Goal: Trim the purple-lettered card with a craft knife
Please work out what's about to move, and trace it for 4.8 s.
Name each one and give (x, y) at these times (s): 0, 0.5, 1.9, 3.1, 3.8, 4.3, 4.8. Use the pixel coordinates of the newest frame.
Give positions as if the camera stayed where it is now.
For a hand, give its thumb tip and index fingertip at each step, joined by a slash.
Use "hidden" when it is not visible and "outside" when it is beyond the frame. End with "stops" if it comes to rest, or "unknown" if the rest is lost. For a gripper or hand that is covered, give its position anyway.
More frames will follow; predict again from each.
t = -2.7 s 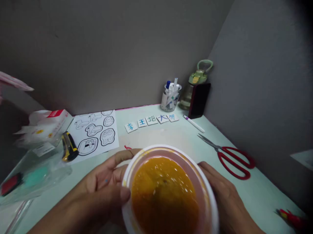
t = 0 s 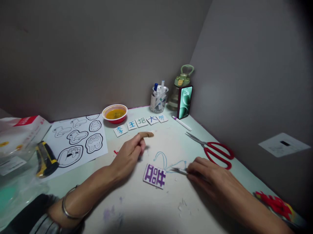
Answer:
purple-lettered card: (155, 176) (156, 176) (160, 168) stops
silver craft knife: (188, 173) (190, 163) (183, 173) stops
left hand: (141, 145)/(152, 136) (156, 161)/(153, 143) (160, 173)/(165, 147) (160, 174)/(167, 150) (161, 174)/(166, 152) (161, 173)/(166, 152) (160, 171)/(166, 153)
right hand: (191, 172)/(190, 177) (189, 166)/(185, 159) (189, 177)/(180, 170) (191, 175)/(181, 169) (191, 176)/(181, 173) stops

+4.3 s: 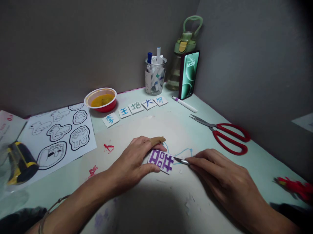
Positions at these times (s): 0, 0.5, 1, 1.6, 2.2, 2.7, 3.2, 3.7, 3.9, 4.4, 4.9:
silver craft knife: (190, 163) (190, 165) (190, 165) (190, 166) (190, 167) (192, 164) (195, 155) (190, 165) (192, 160) (192, 160) (192, 165)
right hand: (197, 167)/(187, 163) (196, 167)/(186, 165) (196, 168)/(186, 167) (197, 168)/(186, 168) (195, 168)/(185, 169) (198, 166)/(188, 162) (204, 162)/(196, 155) (202, 169)/(190, 161) (203, 169)/(190, 160) (198, 167)/(189, 159) (198, 166)/(188, 160)

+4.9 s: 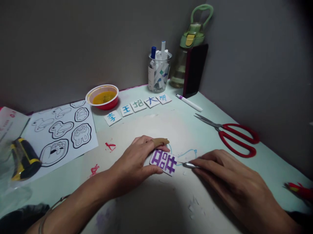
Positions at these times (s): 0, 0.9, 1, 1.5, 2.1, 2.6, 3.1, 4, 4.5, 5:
silver craft knife: (197, 166) (193, 165) stops
left hand: (164, 167)/(170, 144) (164, 170)/(167, 142) (163, 170)/(167, 141) (163, 171)/(167, 142) (163, 171)/(167, 144) (165, 174)/(169, 146) (164, 174)/(168, 146) (165, 172)/(165, 138) stops
right hand: (203, 168)/(192, 161) (201, 172)/(190, 164) (201, 171)/(189, 163) (203, 171)/(190, 163) (202, 171)/(191, 164) (199, 171)/(192, 164) (201, 172)/(190, 165) (197, 170)/(188, 164) (195, 168)/(187, 163) (203, 169)/(189, 163)

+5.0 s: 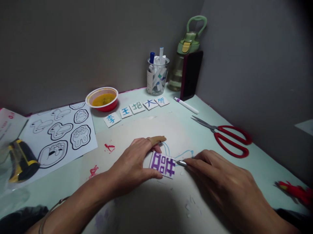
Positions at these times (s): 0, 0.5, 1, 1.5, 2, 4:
silver craft knife: (188, 164) (187, 164) (186, 166) (190, 158) (194, 161) hidden
right hand: (199, 170)/(186, 163) (201, 169)/(188, 165) (203, 176)/(185, 167) (194, 162)/(190, 159) (194, 163)/(189, 158) unknown

